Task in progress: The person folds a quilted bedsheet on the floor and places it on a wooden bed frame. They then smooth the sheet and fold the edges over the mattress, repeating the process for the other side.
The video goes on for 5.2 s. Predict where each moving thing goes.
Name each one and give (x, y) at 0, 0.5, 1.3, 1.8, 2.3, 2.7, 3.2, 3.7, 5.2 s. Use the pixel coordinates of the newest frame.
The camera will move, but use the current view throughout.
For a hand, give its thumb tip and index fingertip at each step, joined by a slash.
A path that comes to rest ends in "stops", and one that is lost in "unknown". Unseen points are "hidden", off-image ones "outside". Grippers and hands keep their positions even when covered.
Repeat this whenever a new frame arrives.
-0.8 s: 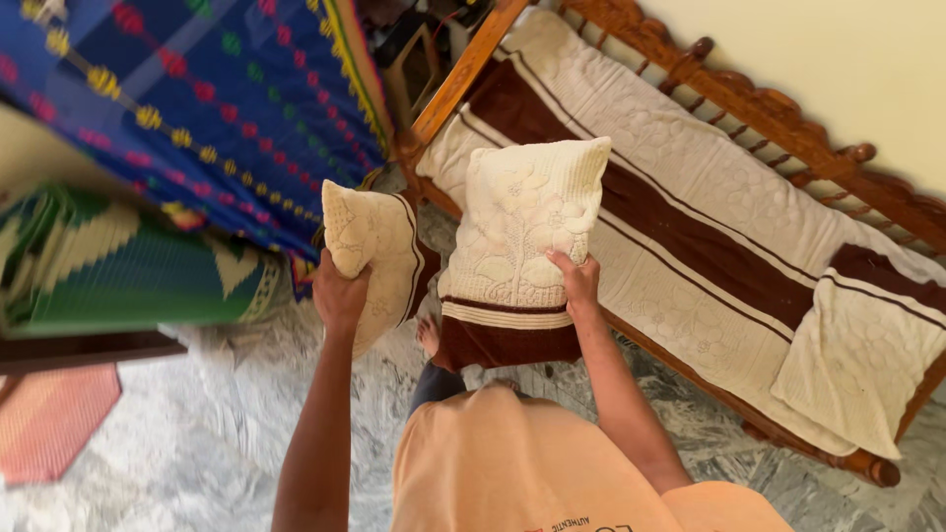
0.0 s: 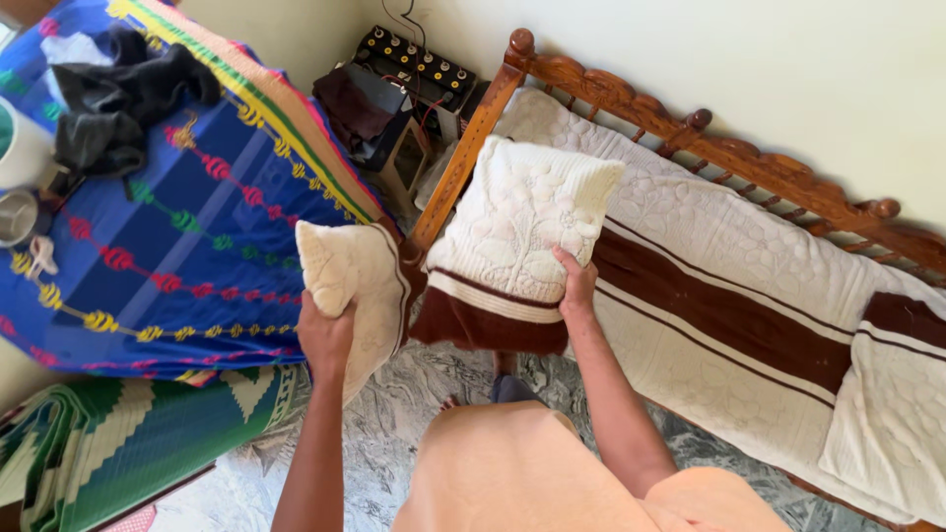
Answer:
cream quilted cushion with brown band and flower-stem pattern: (510, 244) (492, 175) (499, 164) stops
cream quilted cushion with brown band and leafy floral pattern: (359, 296) (372, 249) (454, 290) (505, 303) (600, 315) (653, 300) (669, 266) (689, 204) (713, 108)
left hand: (354, 297)/(327, 288) (369, 249)/(347, 241) (416, 286)/(412, 261) (432, 273)/(426, 242) (587, 282)/(587, 232) (654, 256)/(644, 253) (700, 234)/(692, 232) (686, 198)/(689, 178) (694, 114)/(699, 98)
right hand: (558, 251)/(560, 240) (491, 232)/(493, 236) (540, 295)/(555, 277) (602, 330)/(611, 297) (598, 315)/(622, 296) (651, 303)/(666, 278) (670, 273)/(686, 249) (721, 203)/(734, 183) (702, 243)/(710, 235)

